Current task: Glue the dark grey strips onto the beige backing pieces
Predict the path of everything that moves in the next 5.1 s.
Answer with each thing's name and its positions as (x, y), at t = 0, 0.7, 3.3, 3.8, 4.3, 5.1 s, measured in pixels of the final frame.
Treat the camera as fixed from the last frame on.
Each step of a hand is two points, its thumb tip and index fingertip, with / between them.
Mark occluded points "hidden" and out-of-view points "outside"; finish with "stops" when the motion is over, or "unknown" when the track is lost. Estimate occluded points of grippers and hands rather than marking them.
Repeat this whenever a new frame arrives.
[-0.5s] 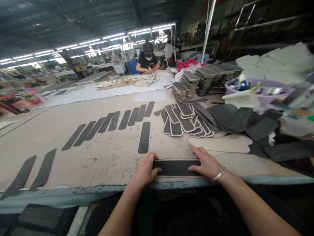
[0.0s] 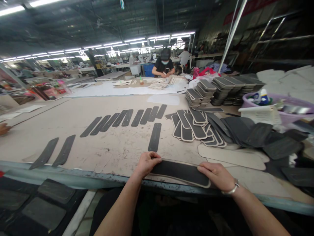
dark grey strip glued on beige backing: (180, 172) (170, 162) hidden hidden (187, 121) (187, 121)
dark grey strip: (64, 150) (64, 150) (64, 150) (65, 151) (90, 142) (186, 154)
beige backing piece: (232, 157) (232, 157) hidden hidden hidden (191, 170)
left hand: (161, 160)/(160, 159) (157, 148)/(164, 143) (73, 161)/(75, 158) (51, 169)/(56, 170) (77, 153)/(77, 149) (165, 153)/(160, 146)
right hand: (199, 167)/(202, 175) (180, 177)/(181, 181) unknown

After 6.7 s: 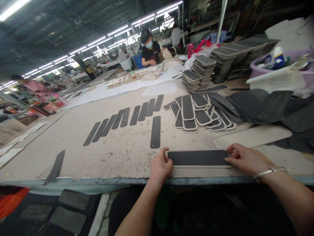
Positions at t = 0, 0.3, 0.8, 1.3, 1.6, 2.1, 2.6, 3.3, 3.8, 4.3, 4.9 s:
dark grey strip: (198, 158) (198, 158) (196, 158) (198, 159) (198, 160) (196, 160) (198, 158) (193, 159) (202, 162) (200, 160) (205, 130)
beige backing piece: (198, 163) (198, 163) (198, 163) (198, 163) (198, 163) (198, 163) (198, 161) (193, 162) (201, 165) (199, 163) (204, 133)
left hand: (168, 160)/(168, 150) (168, 162)/(167, 147) (169, 161)/(167, 148) (169, 160)/(165, 150) (166, 161)/(167, 157) (172, 166)/(174, 168) (172, 165)/(173, 168) (170, 168)/(172, 164) (188, 171)/(180, 149) (185, 167)/(177, 148) (162, 149)/(160, 139)
right hand: (227, 158)/(229, 154) (227, 158)/(227, 153) (229, 158)/(226, 151) (228, 158)/(224, 148) (226, 158)/(222, 147) (228, 157)/(229, 147) (185, 180)/(181, 156) unknown

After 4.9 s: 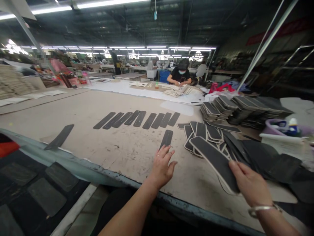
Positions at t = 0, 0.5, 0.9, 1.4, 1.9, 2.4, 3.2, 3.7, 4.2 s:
dark grey strip: (215, 162) (208, 136) stops
beige backing piece: (214, 165) (208, 137) stops
dark grey strip: (166, 140) (166, 140) (166, 140) (166, 140) (166, 144) (166, 143) (182, 187) (187, 185) (190, 184)
beige backing piece: (275, 191) (254, 188) (250, 191) (192, 190) (204, 191) (216, 192) (240, 204) stops
left hand: (175, 162)/(176, 152) (176, 168)/(179, 163) (176, 168)/(179, 163) (169, 158)/(170, 157) (165, 162)/(165, 164) (166, 158)/(166, 159) (176, 175)/(173, 177) (170, 171)/(170, 175) (181, 182)/(178, 181)
right hand: (231, 161)/(228, 164) (236, 189)/(226, 173) (240, 192)/(228, 177) (188, 183)/(182, 170) (208, 198)/(201, 184) (215, 194)/(209, 177) (214, 180)/(208, 178) (224, 187)/(222, 186) (216, 193)/(218, 189)

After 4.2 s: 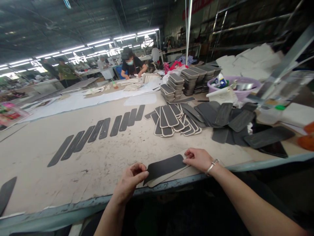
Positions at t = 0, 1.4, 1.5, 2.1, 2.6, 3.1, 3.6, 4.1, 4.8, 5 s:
dark grey strip: (165, 167) (149, 161) (148, 161) (151, 168) (149, 178) (162, 162) (165, 161) stops
beige backing piece: (169, 174) (164, 164) (165, 163) (167, 163) (161, 165) stops
left hand: (146, 173)/(145, 173) (129, 158)/(127, 158) (129, 159)/(127, 159) (134, 167)/(134, 169) (131, 171)/(131, 173) (139, 159)/(137, 163) (141, 162)/(140, 165) (141, 163)/(140, 165) (141, 164)/(137, 163) (141, 164)/(137, 163)
right hand: (185, 161)/(186, 157) (179, 166)/(177, 155) (179, 164)/(177, 153) (171, 155)/(169, 152) (167, 157)/(165, 153) (189, 156)/(189, 152) (189, 157)/(190, 155) unknown

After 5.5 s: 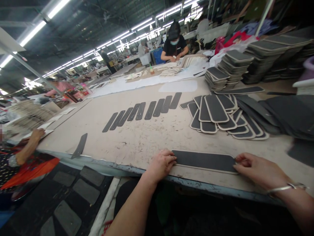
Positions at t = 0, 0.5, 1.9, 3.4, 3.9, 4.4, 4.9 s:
dark grey strip: (204, 161) (199, 160) (199, 160) (196, 155) (204, 153) (193, 155) (199, 156)
beige backing piece: (204, 163) (204, 163) (200, 162) (212, 162) (220, 160) (200, 160) (199, 160)
left hand: (174, 161)/(178, 159) (175, 162)/(179, 162) (171, 152)/(172, 151) unknown
right hand: (235, 166)/(236, 163) (237, 166)/(236, 163) (237, 167)/(235, 163) (221, 175)/(228, 151) (217, 176)/(224, 150) (217, 172)/(225, 153) (217, 161)/(220, 147)

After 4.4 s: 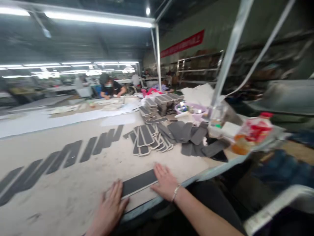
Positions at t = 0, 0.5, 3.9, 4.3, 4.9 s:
dark grey strip: (139, 182) (147, 179) (154, 129) stops
beige backing piece: (139, 184) (144, 182) (154, 130) stops
left hand: (124, 202)/(121, 186) (120, 193)/(121, 183) (126, 184)/(124, 184) (125, 184)/(123, 183) (124, 185)/(125, 184)
right hand: (150, 187)/(154, 167) (151, 177)/(151, 164) unknown

